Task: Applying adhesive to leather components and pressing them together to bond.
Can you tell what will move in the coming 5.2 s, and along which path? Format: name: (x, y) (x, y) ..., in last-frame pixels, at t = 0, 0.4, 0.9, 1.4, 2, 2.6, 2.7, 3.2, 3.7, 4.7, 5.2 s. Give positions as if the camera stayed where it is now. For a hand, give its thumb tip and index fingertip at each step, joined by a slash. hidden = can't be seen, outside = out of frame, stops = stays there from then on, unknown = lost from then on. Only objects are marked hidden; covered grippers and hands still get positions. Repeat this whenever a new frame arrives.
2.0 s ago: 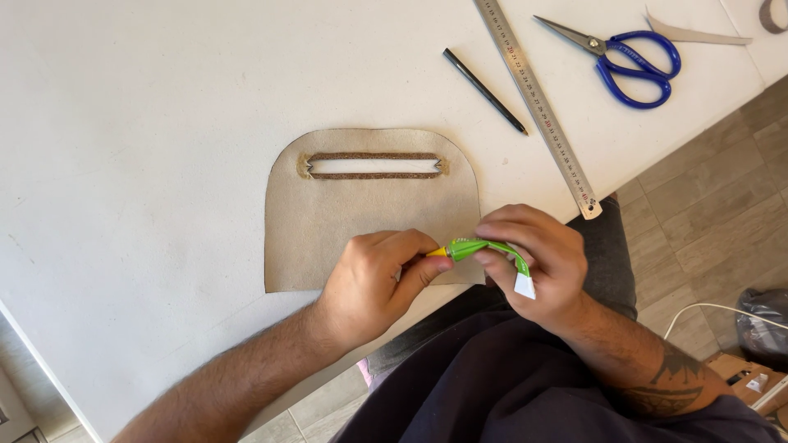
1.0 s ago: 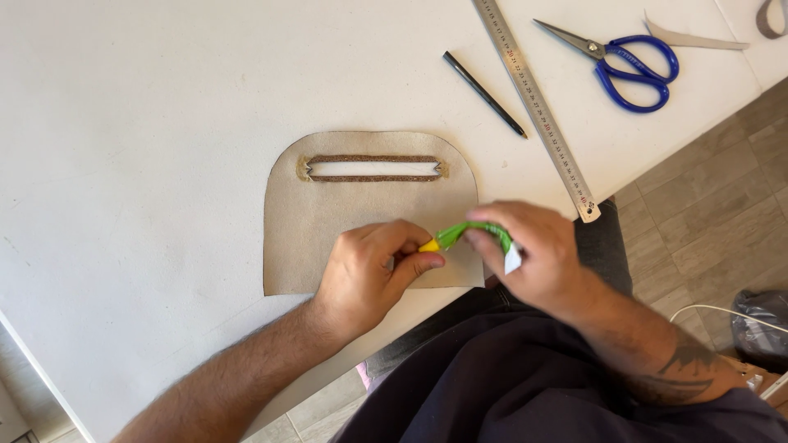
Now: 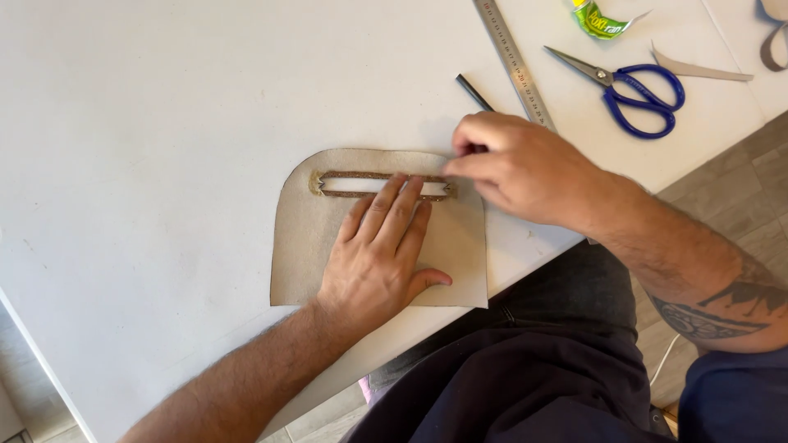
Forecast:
left hand: (459, 278)/(423, 203) (456, 276)/(419, 198) (454, 274)/(419, 199) (454, 274)/(419, 199) (453, 274)/(418, 196) (453, 272)/(418, 200) (452, 272)/(417, 199) (455, 279)/(417, 200) (306, 145)/(321, 150) (265, 128)/(274, 130) (301, 262)/(285, 229)
right hand: (462, 174)/(451, 170) (446, 182)/(458, 189) (466, 178)/(471, 189) (461, 186)/(459, 191) (467, 178)/(433, 181) (480, 178)/(453, 183) (492, 159)/(456, 168) (502, 194)/(507, 190) (512, 199)/(507, 198) (539, 209)/(526, 211) (476, 212)/(470, 199)

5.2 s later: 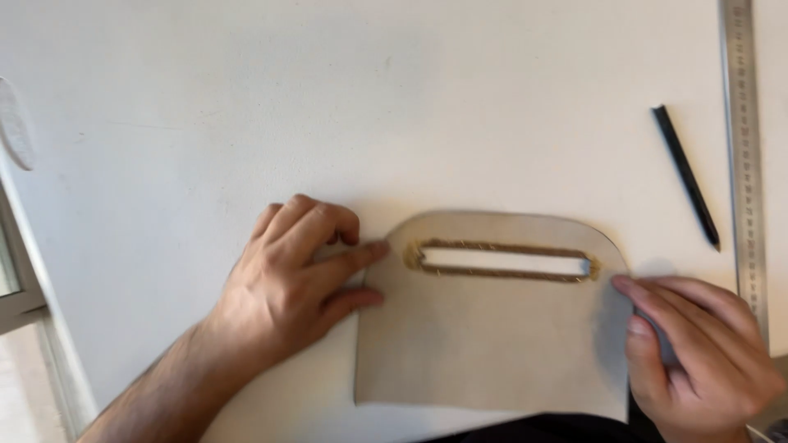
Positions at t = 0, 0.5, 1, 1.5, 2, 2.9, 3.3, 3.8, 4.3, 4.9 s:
left hand: (385, 294)/(378, 249) (372, 258)/(362, 257) (424, 337)/(434, 257) (428, 362)/(417, 270) (402, 352)/(409, 260) (432, 370)/(446, 309) (425, 371)/(442, 306) (411, 366)/(415, 252) (368, 267)/(366, 283) (421, 282)/(428, 288)
right hand: (643, 313)/(630, 284) (713, 350)/(700, 310) (670, 317)/(655, 288) (654, 297)/(645, 278) stops

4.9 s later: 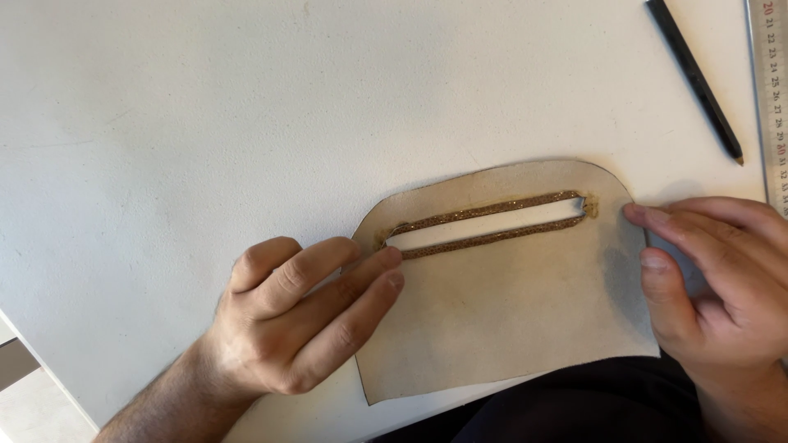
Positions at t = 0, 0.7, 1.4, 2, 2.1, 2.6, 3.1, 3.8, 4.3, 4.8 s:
left hand: (376, 273)/(382, 280) (338, 256)/(377, 256) (333, 266)/(365, 264) (336, 265)/(367, 260) (338, 268)/(364, 262) (342, 263)/(363, 263) (304, 263)/(349, 273) (338, 256)/(357, 268) (348, 257)/(371, 254) (349, 263)/(372, 263)
right hand: (652, 239)/(643, 213) (673, 195)/(665, 194) (563, 179)/(597, 176) (572, 174)/(598, 163) (576, 168)/(604, 160) (606, 152)/(623, 147) (780, 169)/(753, 164) (603, 176)/(595, 172) (594, 175)/(598, 173) (647, 129)/(660, 139)

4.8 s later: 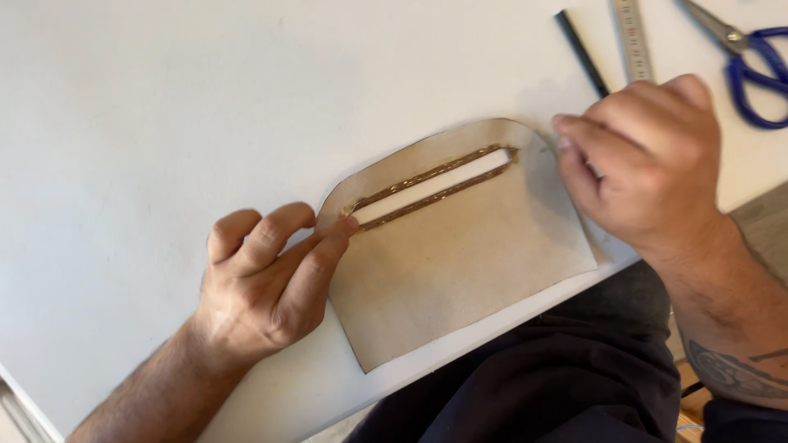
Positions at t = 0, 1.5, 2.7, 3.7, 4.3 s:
left hand: (322, 227)/(342, 227) (288, 214)/(331, 207) (272, 237)/(288, 237) (344, 239)/(344, 190) (267, 218)/(284, 189)
right hand: (556, 120)/(567, 127) (400, 318)/(358, 204) (455, 382)/(511, 370) (527, 222)/(528, 161) (599, 185)/(614, 188)

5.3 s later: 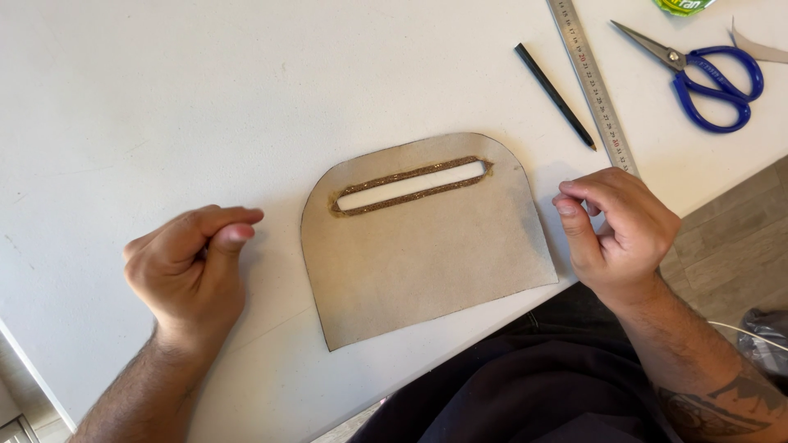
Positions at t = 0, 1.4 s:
left hand: (247, 218)/(251, 220) (290, 221)/(270, 219)
right hand: (562, 193)/(564, 192) (552, 208)/(578, 192)

